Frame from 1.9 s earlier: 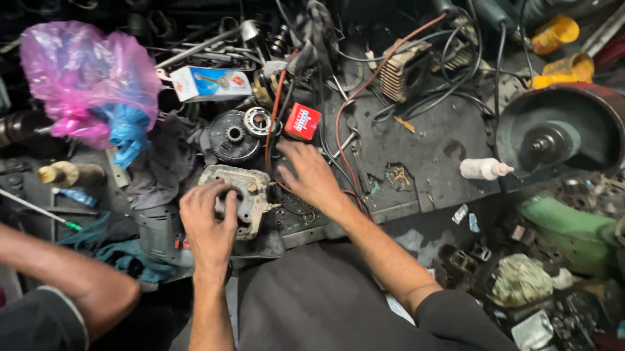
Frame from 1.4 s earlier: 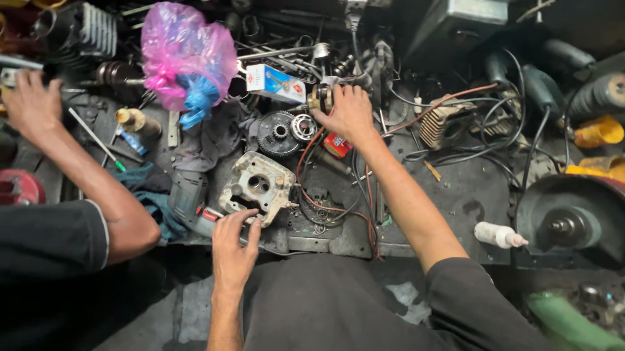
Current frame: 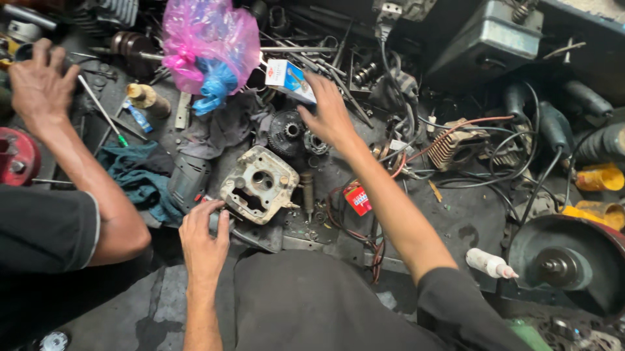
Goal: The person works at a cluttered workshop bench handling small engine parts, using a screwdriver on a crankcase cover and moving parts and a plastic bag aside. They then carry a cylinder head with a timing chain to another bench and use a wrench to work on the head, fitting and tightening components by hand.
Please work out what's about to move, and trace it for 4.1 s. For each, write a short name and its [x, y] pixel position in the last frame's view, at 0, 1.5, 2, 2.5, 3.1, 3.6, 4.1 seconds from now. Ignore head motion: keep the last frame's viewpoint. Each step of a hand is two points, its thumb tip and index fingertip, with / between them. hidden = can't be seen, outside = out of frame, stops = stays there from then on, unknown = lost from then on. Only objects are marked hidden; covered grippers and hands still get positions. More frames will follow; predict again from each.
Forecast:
pink plastic bag with blue bag inside: [210, 47] [190, 29] [172, 11] [201, 11] [232, 10] [233, 11] [234, 16]
blue and white parts box: [291, 81] [396, 116] stops
left hand: [226, 213]/[221, 202] [206, 229]/[170, 217] [197, 227]/[164, 212] [192, 221]/[167, 208] [189, 222]/[159, 206] [188, 222]/[159, 206] [188, 228]/[157, 210]
right hand: [301, 110]/[306, 74] [201, 81]/[138, 37] outside unknown

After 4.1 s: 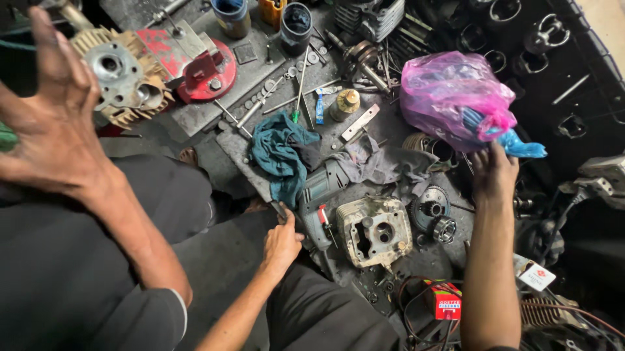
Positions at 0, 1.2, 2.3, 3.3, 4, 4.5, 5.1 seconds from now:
teal rag: [280, 154] [302, 170] [293, 151] [304, 215] [280, 173] [288, 167] [289, 161]
light grey rag: [379, 164] [379, 164] [379, 164] [326, 224] [301, 208] stops
cylinder block with green gasket: [432, 152] [432, 152] [432, 152] [432, 152] [424, 151] [396, 152] [388, 170]
left hand: [297, 238]/[283, 203] [308, 215]/[311, 197] [301, 139]/[300, 134] [332, 214]/[333, 184] [302, 178]/[303, 169] [308, 176]/[308, 168] [306, 174]/[303, 169]
right hand: [495, 142]/[500, 132] [475, 345]/[473, 335] [377, 175]/[388, 139] [358, 255]/[361, 232] [418, 160]/[437, 159] [402, 176]/[400, 177] [382, 176]/[382, 176]

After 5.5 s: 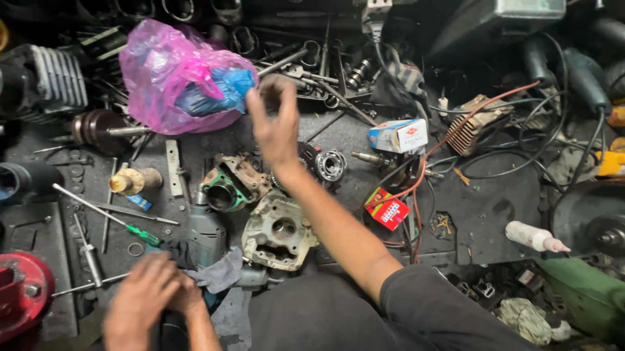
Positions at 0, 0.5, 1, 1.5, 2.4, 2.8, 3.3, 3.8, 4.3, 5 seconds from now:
pink plastic bag with blue bag inside: [186, 80] [143, 89] [144, 84] [145, 103] [169, 129] [185, 121] [194, 117] [234, 108] [210, 111] [237, 110]
teal rag: [171, 255] [165, 255] [70, 319] stops
left hand: [190, 270]/[193, 253] [163, 276]/[165, 262] [169, 286]/[132, 297] [165, 269]/[161, 269] [153, 260]/[148, 261] [148, 260]/[146, 259] [148, 261]/[146, 262] [150, 262]/[149, 263] [150, 264]/[149, 265] [151, 273]/[152, 273]
right hand: [245, 93]/[258, 84] [104, 154]/[67, 126] [124, 156]/[72, 110] [95, 87]/[94, 48] [142, 142]/[132, 112] [159, 116]/[166, 97] [169, 102]/[168, 90] [225, 89]/[230, 75] [190, 104]/[150, 75] [159, 109]/[156, 106]

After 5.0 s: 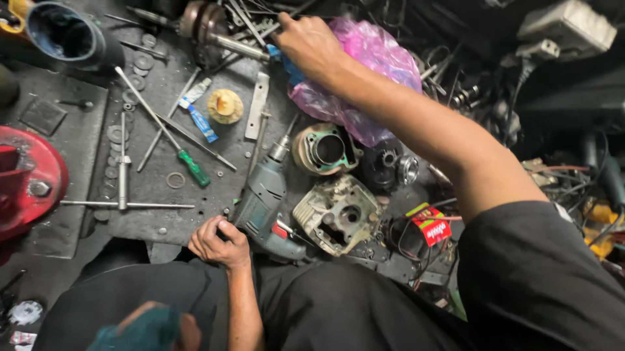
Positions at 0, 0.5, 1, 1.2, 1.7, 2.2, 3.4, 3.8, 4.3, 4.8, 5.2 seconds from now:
pink plastic bag with blue bag inside: [359, 78] [359, 78] [359, 78] [359, 78] [363, 90] [332, 75] [329, 83] [337, 88] stops
thin metal rod: hidden hidden hidden [520, 197] [480, 304] [455, 293] [452, 280] [444, 277] [447, 269] [456, 270] [454, 262]
stepped steel punch: hidden hidden hidden hidden hidden hidden hidden [417, 40] [422, 42] [425, 40] [448, 70]
left hand: [220, 220]/[217, 219] [224, 230]/[220, 228] [231, 239]/[227, 235] [231, 238]/[223, 237] [451, 200]/[465, 188] [418, 125]/[426, 104] [387, 87]/[367, 57] [418, 60]/[423, 44] [417, 73]/[416, 56] [422, 60]/[416, 49] [451, 42]/[426, 67]
right hand: [288, 46]/[285, 41] [293, 51]/[292, 46] [524, 79]/[510, 89] [493, 211]/[490, 215] [472, 303]/[451, 281] [463, 293]/[443, 281] [470, 286]/[445, 270] [459, 283]/[435, 268] [462, 273]/[437, 261] [470, 272]/[446, 261] [467, 265]/[444, 256]

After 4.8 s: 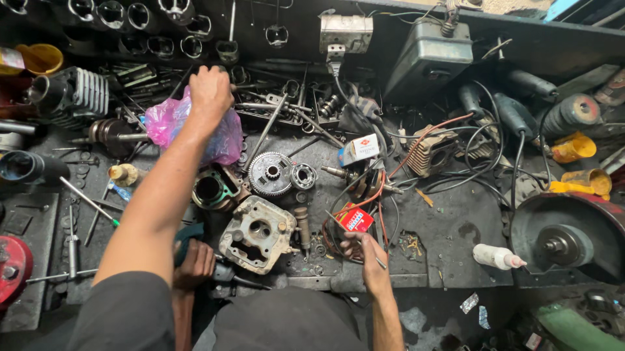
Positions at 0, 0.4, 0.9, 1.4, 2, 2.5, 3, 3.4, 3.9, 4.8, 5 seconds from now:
thin metal rod: [357, 240] [349, 232] [341, 232] [330, 235] [313, 241] [312, 266] [343, 305] [330, 287] [389, 309] outside outside
stepped steel punch: [223, 74] [227, 83] [184, 140] [277, 199] [266, 213] [261, 229] [310, 253] [348, 272] [394, 295] outside outside
left hand: [232, 87]/[224, 82] [205, 66]/[213, 88] [170, 143]/[205, 140] [272, 203]/[277, 191] [273, 213]/[273, 208] [268, 226]/[268, 221] [331, 292]/[337, 280] [327, 270]/[332, 283] [396, 285]/[402, 302] outside outside
right hand: [367, 236]/[347, 235] [358, 229]/[340, 230] [350, 229]/[333, 231] [349, 241]/[328, 242] [326, 252]/[310, 244] [327, 281]/[310, 270] [353, 324]/[347, 308] [335, 306]/[349, 292] [399, 296]/[392, 285] outside outside

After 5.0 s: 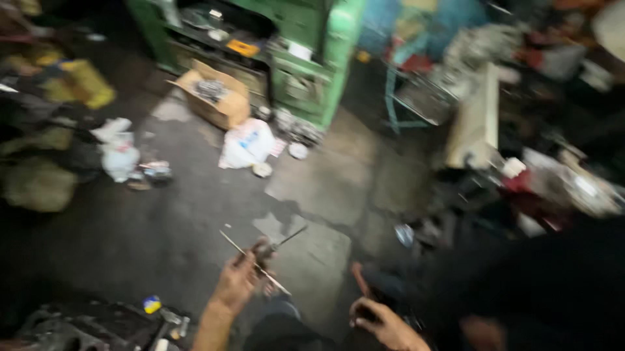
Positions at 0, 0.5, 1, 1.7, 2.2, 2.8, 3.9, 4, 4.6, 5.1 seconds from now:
thin metal rod: [283, 242] hidden hidden hidden hidden outside outside outside outside outside
stepped steel punch: [256, 264] [253, 166] [180, 65] outside outside outside outside outside outside outside
left hand: [248, 254]/[263, 241] [236, 160]/[244, 169] [158, 56]/[172, 64] outside outside outside outside outside outside outside
right hand: [355, 318]/[353, 315] [277, 156]/[269, 157] [214, 47]/[185, 31] outside outside outside outside outside outside outside

